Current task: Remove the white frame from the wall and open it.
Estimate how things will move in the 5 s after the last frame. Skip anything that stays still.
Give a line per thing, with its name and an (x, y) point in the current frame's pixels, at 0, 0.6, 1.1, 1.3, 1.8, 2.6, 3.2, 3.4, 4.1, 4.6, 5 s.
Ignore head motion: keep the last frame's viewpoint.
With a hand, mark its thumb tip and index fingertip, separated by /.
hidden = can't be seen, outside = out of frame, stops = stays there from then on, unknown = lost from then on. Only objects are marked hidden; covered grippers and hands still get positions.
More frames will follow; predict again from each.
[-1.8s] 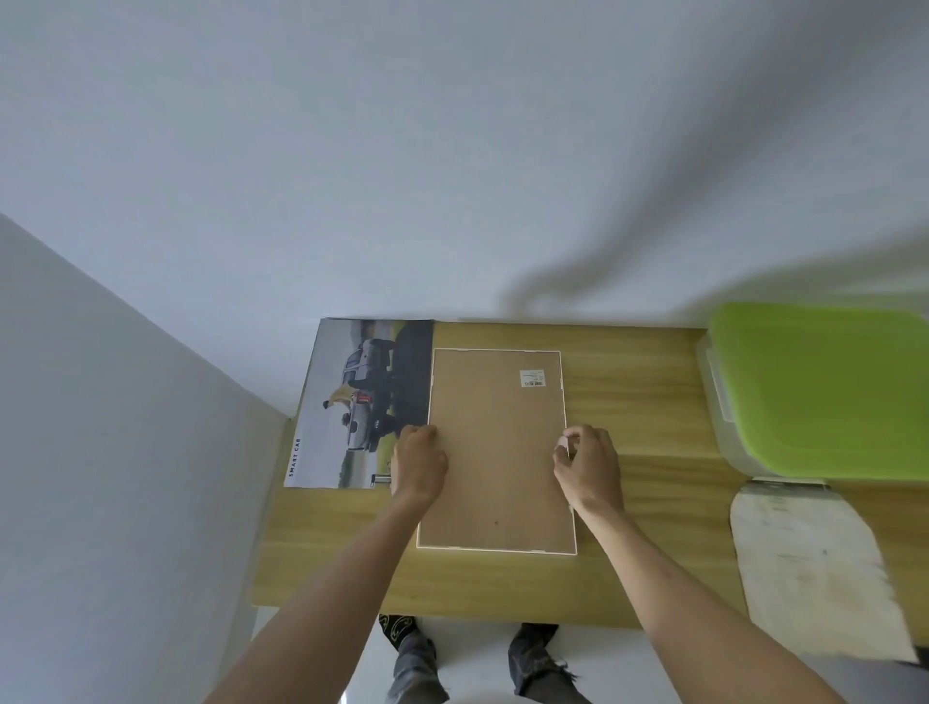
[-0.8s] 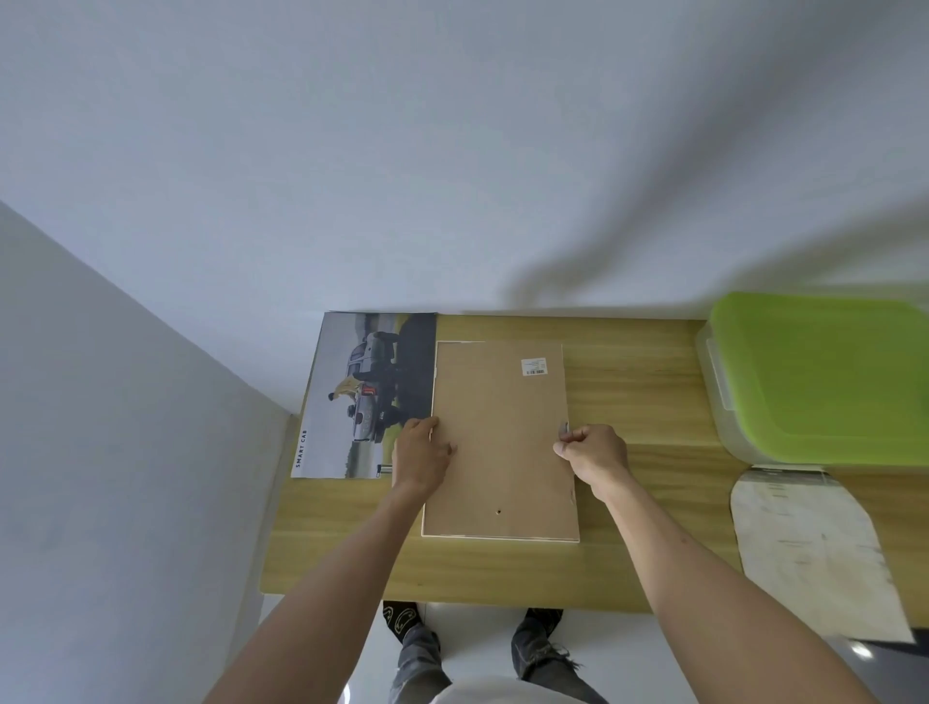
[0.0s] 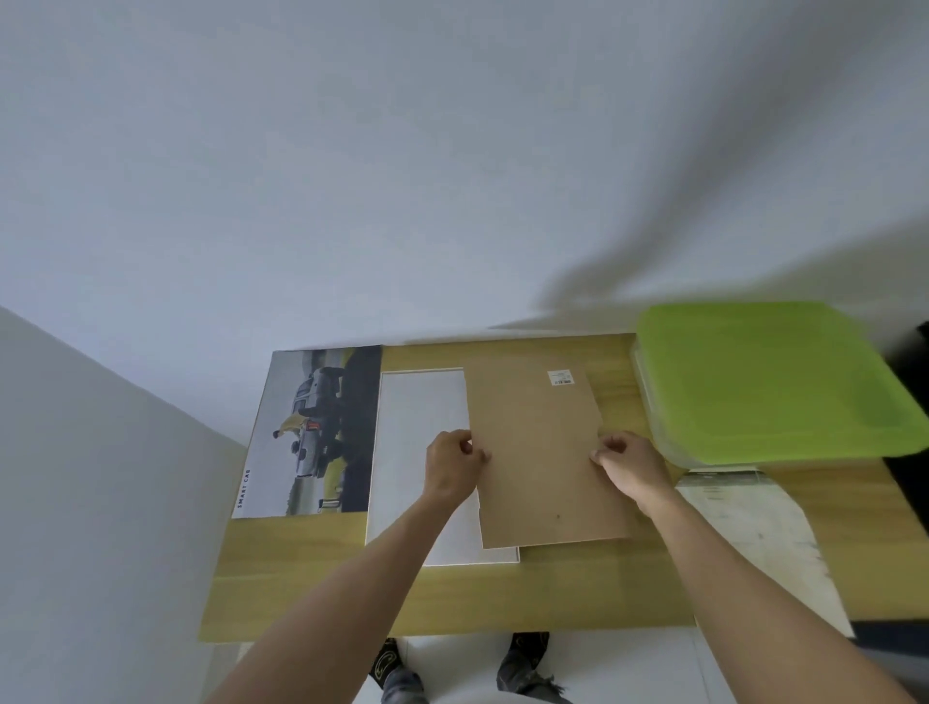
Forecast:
large brown backing board: (540, 454) (588, 440) (595, 435) stops
white paper sheet: (421, 457) (421, 457) (421, 457) (421, 457) (421, 457) (453, 468) (496, 447) (493, 463) (510, 508) (669, 551) (749, 544)
left hand: (478, 454)/(483, 458) (539, 471)/(540, 473) (526, 452)/(520, 428) (458, 456)/(444, 429) (423, 513)/(384, 456) (385, 484)/(372, 483) (431, 504)/(413, 516) (426, 520)/(411, 486) (402, 529)/(402, 491) (585, 550)/(587, 534) (694, 545)/(688, 539)
right hand: (596, 453)/(596, 443) (630, 464)/(640, 443) (590, 457)/(596, 433) (530, 457)/(538, 435) (474, 483)/(507, 459) (482, 481)/(497, 469) (512, 486)/(523, 471) (499, 508)/(510, 486) (585, 519)/(594, 504) (787, 573)/(789, 560) (899, 563)/(903, 556)

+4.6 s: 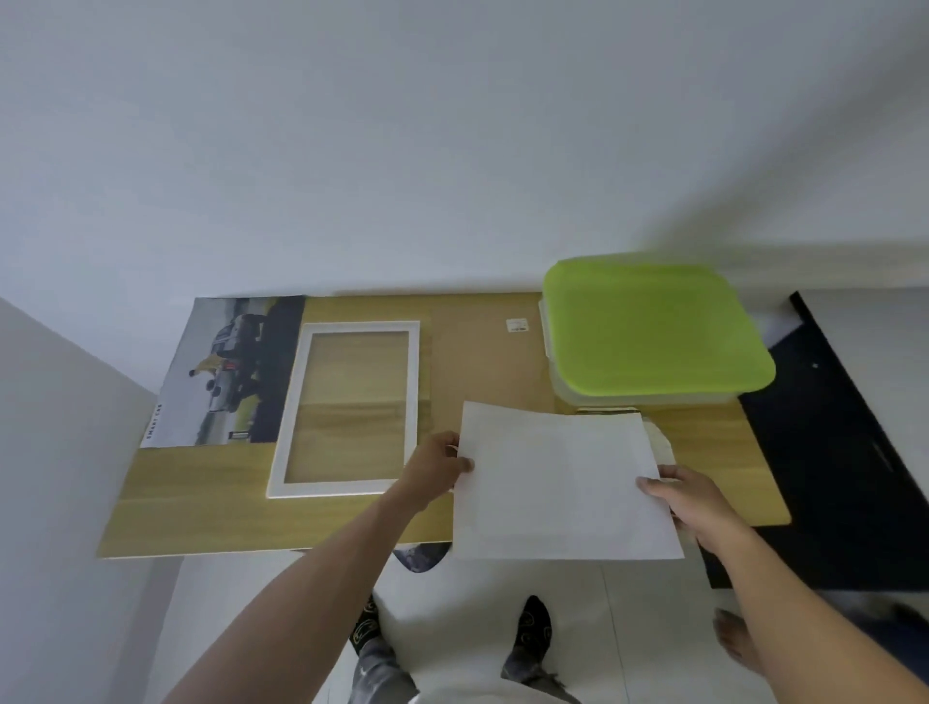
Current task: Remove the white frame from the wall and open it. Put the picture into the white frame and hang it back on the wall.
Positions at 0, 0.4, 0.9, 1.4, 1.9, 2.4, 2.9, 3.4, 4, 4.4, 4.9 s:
white paper sheet: (560, 485) (647, 480) (657, 474) (659, 472) (659, 470) (647, 455) stops
picture of man and grey truck: (226, 370) (226, 370) (226, 370) (226, 370) (226, 370) (226, 370) (226, 370) (239, 368) (240, 367) (238, 348) (317, 327)
left hand: (468, 467)/(473, 455) (566, 465)/(562, 461) (608, 495)/(594, 454) (608, 491)/(599, 451) (606, 491)/(596, 455) (517, 436)/(504, 415) (276, 399)/(265, 394) (188, 417)/(156, 408) (142, 408)/(143, 400) (153, 365)/(151, 355) (230, 323)/(246, 332)
right hand: (638, 484)/(644, 477) (731, 478)/(738, 473) (691, 482)/(695, 448) (693, 477)/(701, 446) (691, 476)/(697, 442) (581, 432)/(582, 410) (349, 399)/(356, 376) (252, 441)/(255, 413) (245, 429)/(252, 420) (166, 320)/(190, 331) (297, 287)/(282, 288)

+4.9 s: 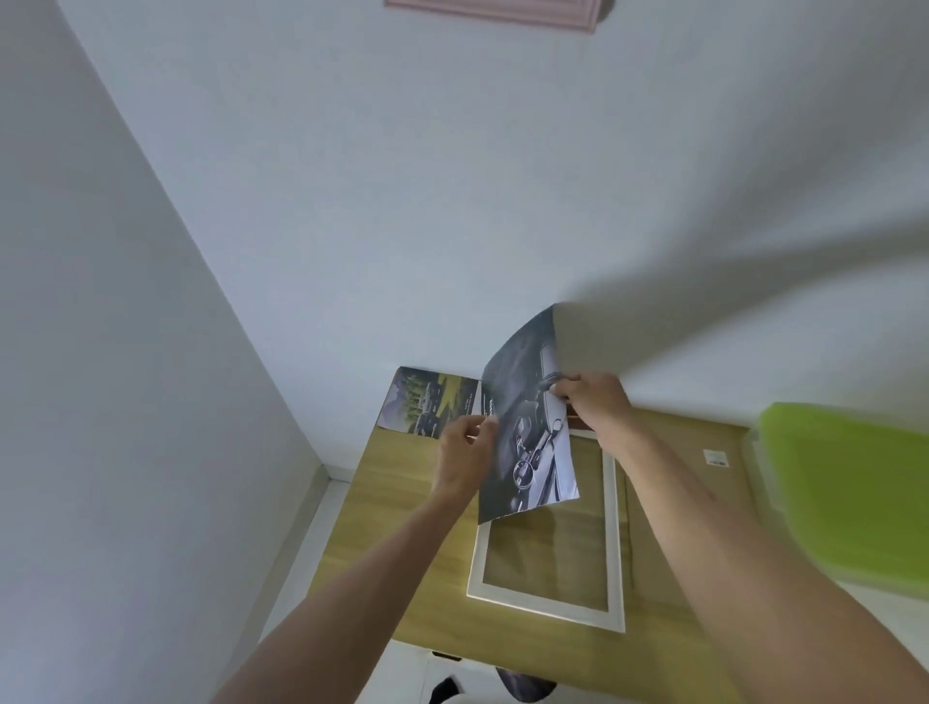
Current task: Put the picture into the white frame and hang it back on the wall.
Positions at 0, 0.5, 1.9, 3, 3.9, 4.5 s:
large brown backing board: (697, 494) (697, 494) (697, 494) (697, 494) (705, 515) (688, 512)
picture of man and grey truck: (525, 421) (559, 487) (551, 512) (567, 507) stops
left hand: (493, 416)/(494, 424) (494, 461)/(496, 448) (488, 522)/(493, 517) (611, 502)/(585, 485) (648, 531)/(646, 522) (626, 514)/(618, 501)
right hand: (558, 393)/(543, 391) (628, 471)/(623, 467) (594, 541)/(595, 506) (693, 541)/(701, 514) (742, 571)/(746, 546) (742, 572)/(747, 543)

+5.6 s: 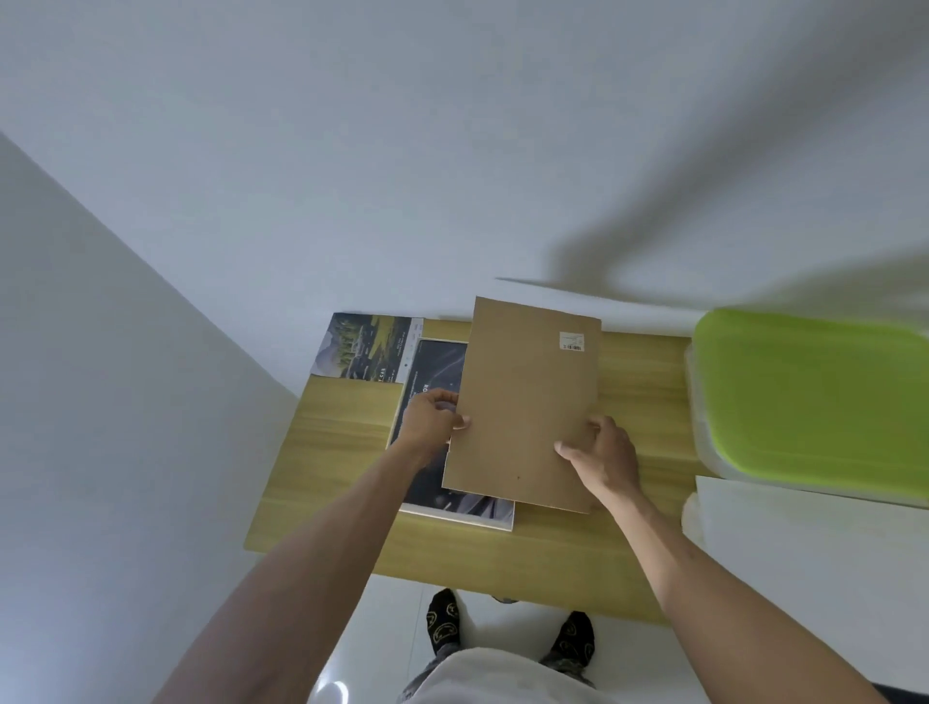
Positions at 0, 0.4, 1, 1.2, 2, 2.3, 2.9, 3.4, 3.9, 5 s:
large white picture frame: (453, 433) (453, 433) (453, 433) (453, 433) (453, 433) (453, 433) (456, 438) (480, 425) (522, 407) (642, 175)
large brown backing board: (525, 406) (461, 415) (449, 436) (449, 436) (455, 435) (454, 434) (448, 436) (474, 426) (533, 420) hidden
picture of man and grey truck: (431, 414) (431, 414) hidden hidden hidden hidden hidden hidden hidden (632, 172)
left hand: (466, 422)/(463, 408) (391, 443)/(399, 415) (383, 459)/(390, 459) (383, 460)/(387, 460) (397, 437)/(428, 370) (404, 431)/(429, 367) (414, 429)/(409, 397) (424, 409)/(422, 379) (520, 377)/(528, 340) (502, 74)/(481, 13)
right hand: (556, 446)/(587, 423) (498, 463)/(524, 431) (491, 479)/(516, 450) (491, 481)/(516, 453) (492, 484)/(498, 390) (494, 482)/(498, 389) (496, 449)/(513, 423) (517, 427)/(539, 406) (546, 304)/(560, 294) outside

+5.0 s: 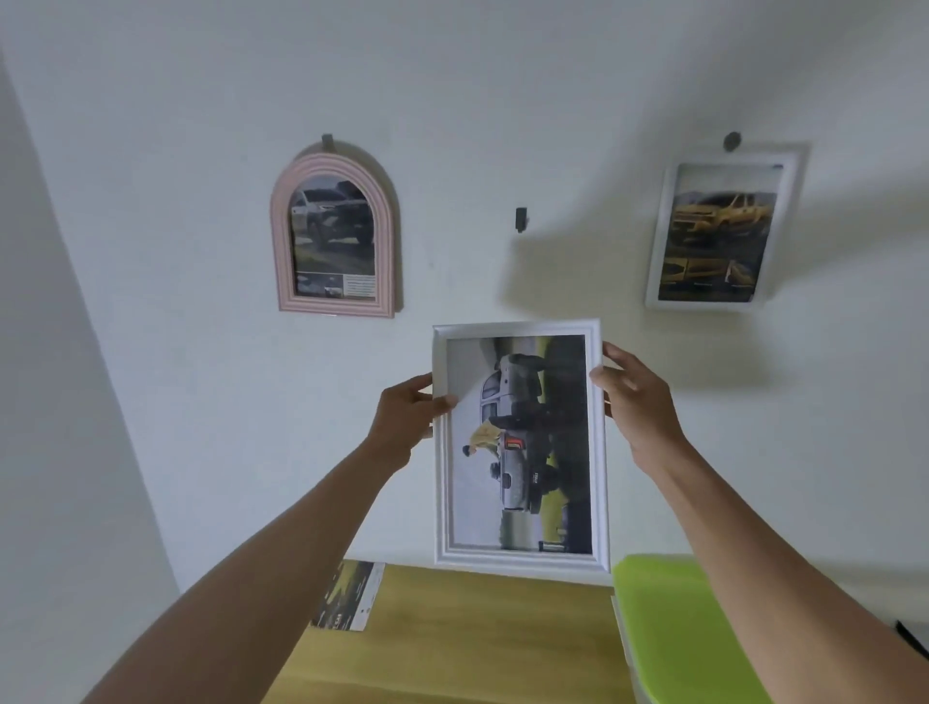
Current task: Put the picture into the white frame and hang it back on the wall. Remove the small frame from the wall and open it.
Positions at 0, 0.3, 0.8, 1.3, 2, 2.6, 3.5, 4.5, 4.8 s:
large white picture frame: (520, 446) (505, 384) (513, 337) (513, 323) stops
picture of man and grey truck: (518, 444) (505, 385) (512, 339) (512, 324) stops
small white frame with yellow truck photo: (720, 232) (720, 232) (720, 232) (720, 232) (720, 232) (720, 232) (720, 232) (682, 262) (621, 332)
left hand: (456, 400)/(448, 377) (440, 325)/(432, 321) (451, 284)/(444, 278) (454, 275)/(446, 268) (457, 280)/(446, 278) (456, 275)/(441, 269) (677, 224)/(649, 201) (639, 264)/(632, 248) (578, 331)/(569, 318)
right hand: (595, 372)/(596, 343) (582, 326)/(589, 290) (583, 282)/(596, 240) (578, 274)/(589, 233) (579, 281)/(586, 252) (580, 276)/(591, 255) (769, 236)/(808, 212) (734, 276)/(749, 249) (669, 347)/(675, 321)

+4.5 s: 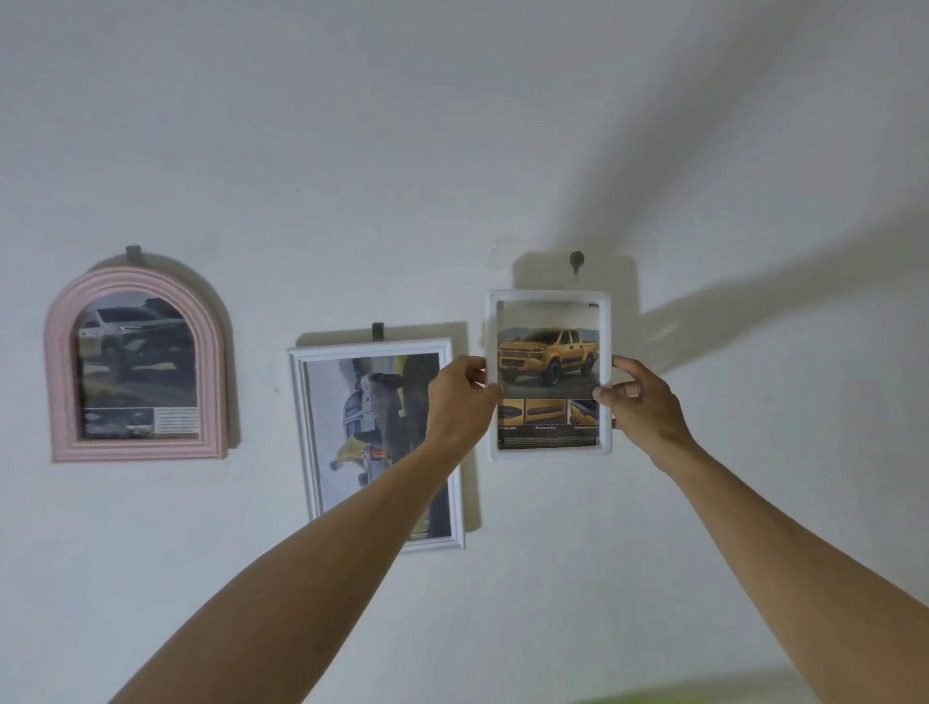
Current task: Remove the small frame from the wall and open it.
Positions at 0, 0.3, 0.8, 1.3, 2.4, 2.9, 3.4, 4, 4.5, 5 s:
small white frame with yellow truck photo: (549, 373) (486, 459) outside outside outside outside outside outside outside outside
left hand: (499, 385)/(491, 367) (438, 467)/(430, 450) outside outside outside outside outside outside outside outside
right hand: (596, 390)/(606, 361) (541, 474)/(545, 443) outside/(424, 685) outside outside outside outside outside outside outside

